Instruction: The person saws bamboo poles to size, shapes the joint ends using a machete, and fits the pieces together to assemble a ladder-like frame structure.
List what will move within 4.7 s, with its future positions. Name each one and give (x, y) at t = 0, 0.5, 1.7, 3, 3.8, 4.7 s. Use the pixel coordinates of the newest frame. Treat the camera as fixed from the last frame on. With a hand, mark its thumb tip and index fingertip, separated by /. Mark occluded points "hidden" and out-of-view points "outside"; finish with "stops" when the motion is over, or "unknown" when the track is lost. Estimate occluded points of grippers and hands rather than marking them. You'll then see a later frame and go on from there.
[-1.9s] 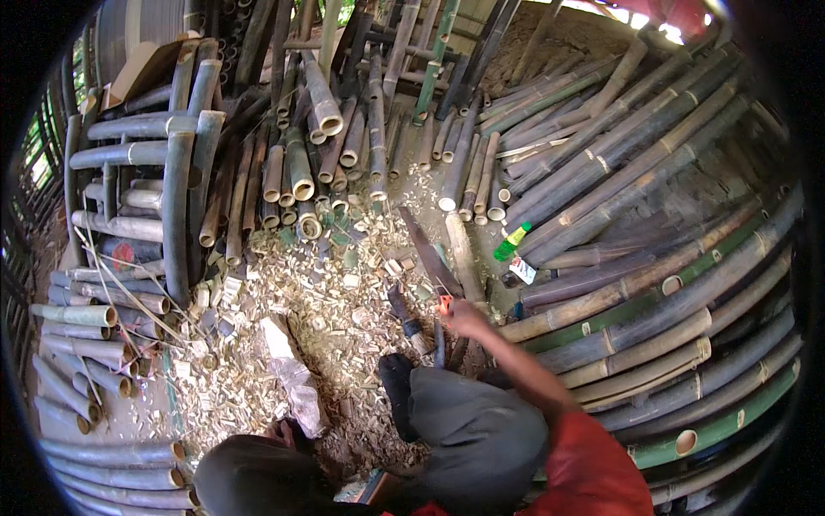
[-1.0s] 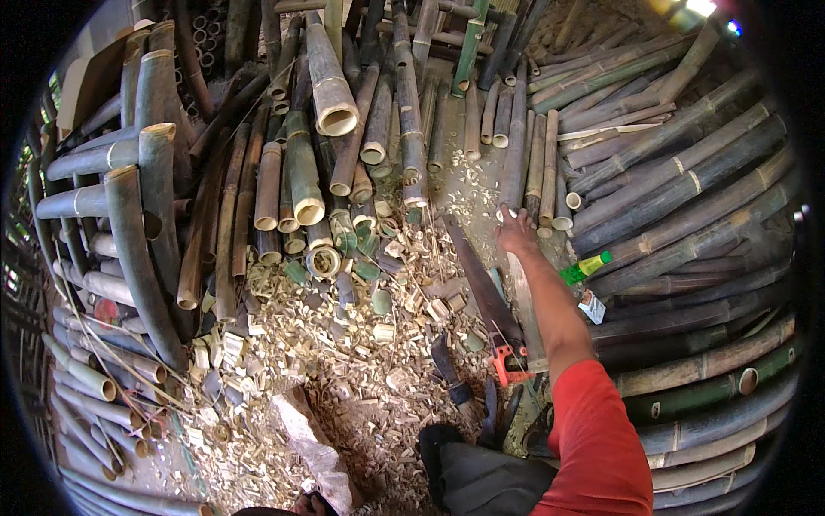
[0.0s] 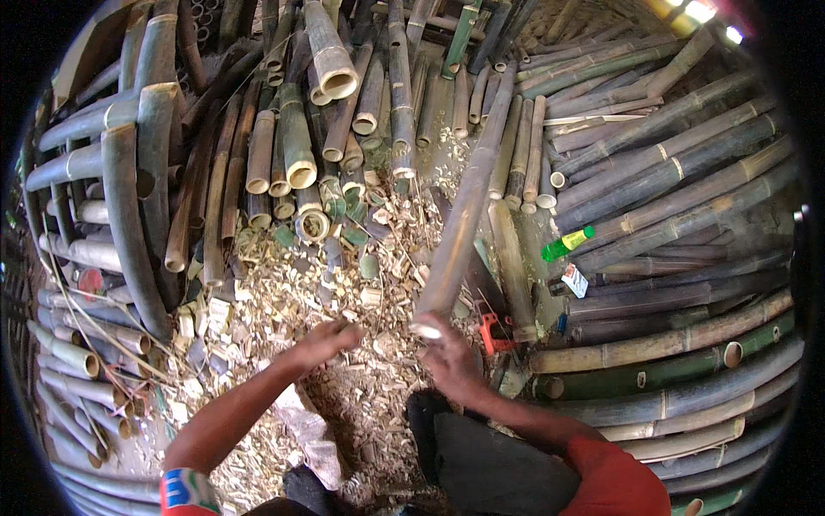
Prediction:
long gray bamboo pole: (469, 200) (370, 316) (174, 432) (180, 483) (192, 477) (177, 486)
machete with dark handle: (499, 372) (499, 372) hidden hidden (483, 365) (293, 406)
left hand: (367, 329)/(356, 330) (292, 467)/(276, 429) (278, 394)/(270, 357) (252, 455)/(237, 432) (234, 466)/(227, 442) (237, 463)/(230, 446)
right hand: (422, 351)/(419, 319) (432, 288)/(438, 272) (279, 481)/(254, 444) (388, 363)/(400, 343) (466, 410)/(491, 387) (341, 442)/(327, 413)

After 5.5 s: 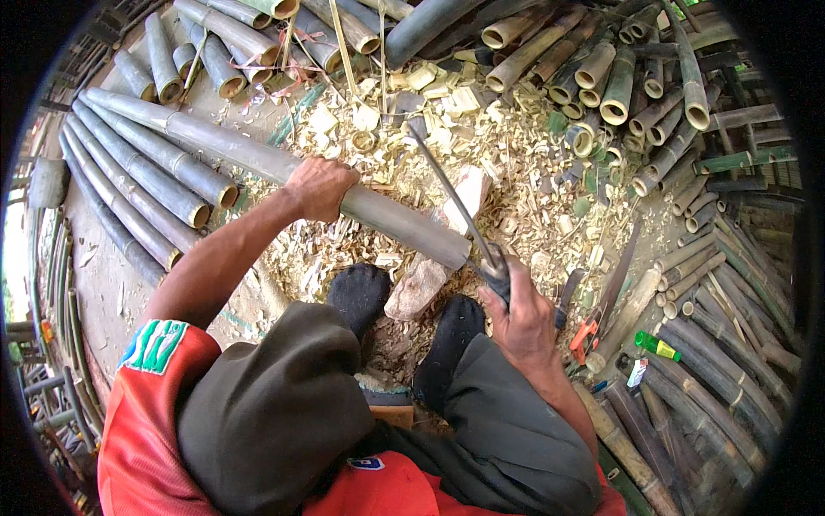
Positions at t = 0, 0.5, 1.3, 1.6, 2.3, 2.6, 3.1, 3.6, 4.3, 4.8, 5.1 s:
machete with dark handle: (464, 217) (479, 266) (485, 266) (495, 201) (467, 213) (472, 232) (476, 216) (484, 238) (465, 195) (479, 199) (479, 216)
left hand: (334, 199)/(343, 188) (338, 202)/(349, 184) (348, 193)/(358, 176) (330, 221)/(346, 192) (333, 215)/(344, 197) (337, 217)/(348, 199) (337, 200)/(350, 183) (345, 196)/(359, 178) (340, 214)/(355, 185) (343, 207)/(352, 189) (346, 200)/(352, 183)

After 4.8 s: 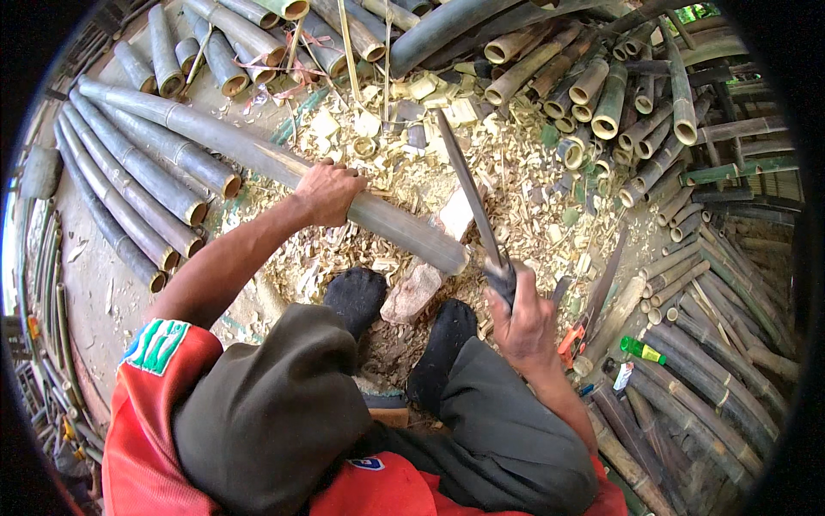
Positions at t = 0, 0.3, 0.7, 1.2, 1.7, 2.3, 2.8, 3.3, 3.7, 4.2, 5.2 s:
machete with dark handle: (477, 206) (476, 222) (468, 232) (471, 206) (488, 238) (465, 241) (467, 219) (495, 243) (510, 238) (480, 267) (473, 235)
left hand: (341, 210)/(350, 193) (343, 203)/(350, 187) (343, 202)/(352, 188) (349, 200)/(361, 182) (340, 218)/(355, 193) (342, 201)/(352, 183) (343, 202)/(355, 183) (350, 200)/(363, 182) (350, 199)/(364, 177) (341, 216)/(353, 190) (344, 198)/(353, 181)

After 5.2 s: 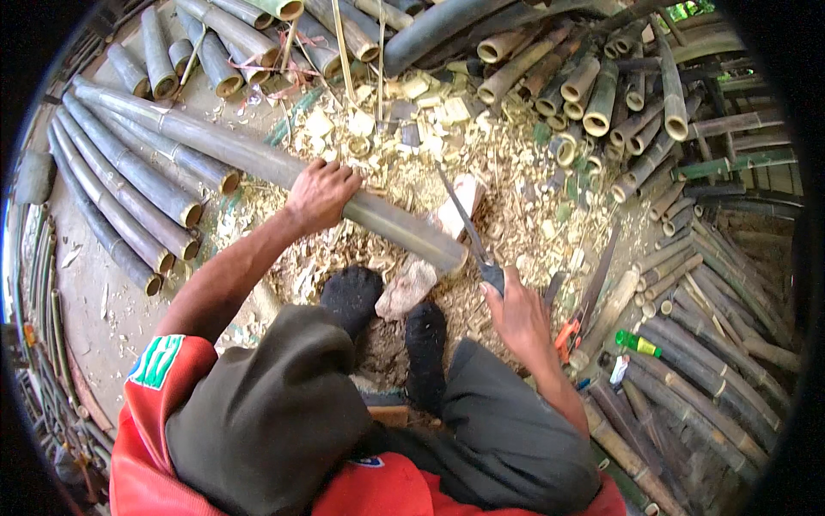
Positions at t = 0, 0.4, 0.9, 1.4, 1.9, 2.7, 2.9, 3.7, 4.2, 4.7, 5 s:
long gray bamboo pole: (262, 160) (261, 158) (262, 158) (243, 156) (227, 138) (276, 199) (232, 137) hidden (387, 89) (298, 188) (289, 202)
machete with dark handle: (470, 232) (469, 233) (483, 216) (502, 220) (518, 210) (657, 393) (639, 353) (626, 301) (665, 398) (598, 353) (566, 304)
left hand: (341, 196)/(350, 180) (347, 197)/(358, 180) (341, 202)/(355, 181) (344, 216)/(366, 192) (342, 260)/(343, 243) (184, 117)/(209, 111) (100, 77)/(129, 64) unknown
right hand: (490, 284)/(506, 270) (494, 290)/(507, 276) (492, 292)/(510, 278) (474, 279)/(486, 279) (466, 254)/(483, 251) (609, 370)/(618, 374) (581, 352)/(584, 344) (573, 329)/(580, 319) (673, 375)/(672, 372) (584, 344)/(577, 334) (518, 326)/(524, 305)

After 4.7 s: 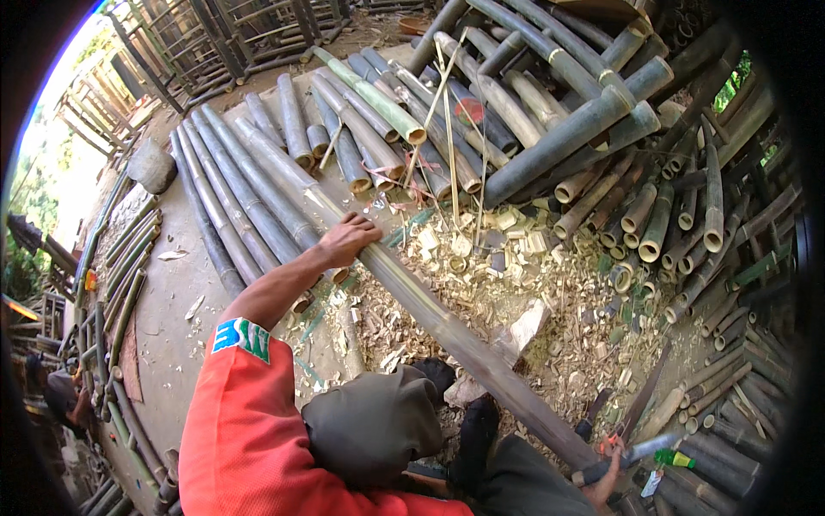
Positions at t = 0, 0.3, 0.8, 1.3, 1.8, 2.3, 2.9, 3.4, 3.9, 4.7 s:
long gray bamboo pole: (402, 286) (394, 295) (381, 250) (374, 254) stops
machete with dark handle: (629, 457) (602, 408) (577, 371) (526, 347) (531, 331) (535, 342) (521, 346) (520, 339) (532, 326) (524, 327)
left hand: (357, 250)/(377, 239) (360, 287)/(394, 248) (422, 303)/(442, 284) (417, 316)/(434, 296) (418, 308)/(430, 295) (423, 301)/(436, 289) (425, 309)/(442, 288) (418, 311)/(430, 298) (420, 305)/(431, 294) (424, 301)/(436, 289)
right hand: (617, 448)/(613, 440) (557, 425)/(566, 409) (538, 399)/(539, 393) (529, 395)/(549, 377) (530, 383)/(547, 370) (530, 381)/(547, 374) (527, 385)/(540, 379) (526, 384)/(546, 370) (528, 383)/(552, 365) (529, 380)/(545, 371)

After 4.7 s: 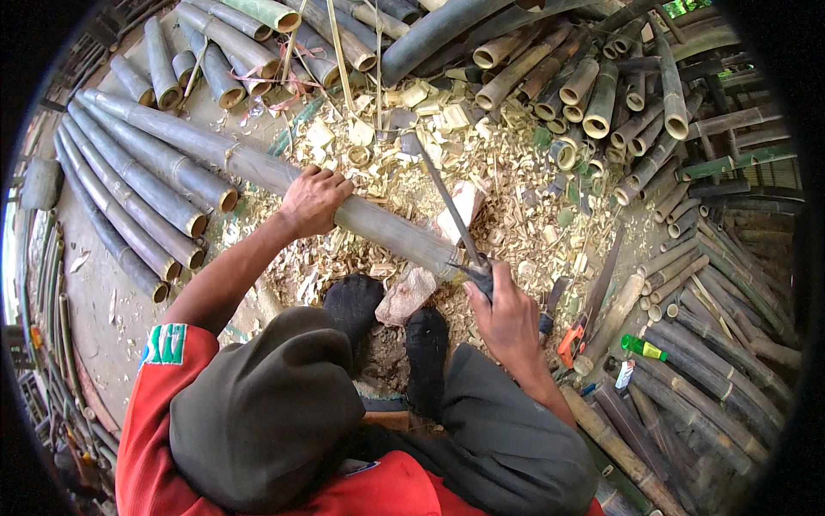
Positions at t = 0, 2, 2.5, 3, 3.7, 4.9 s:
machete with dark handle: (459, 222) (468, 243) (457, 238) (465, 221) (471, 253) (472, 254)

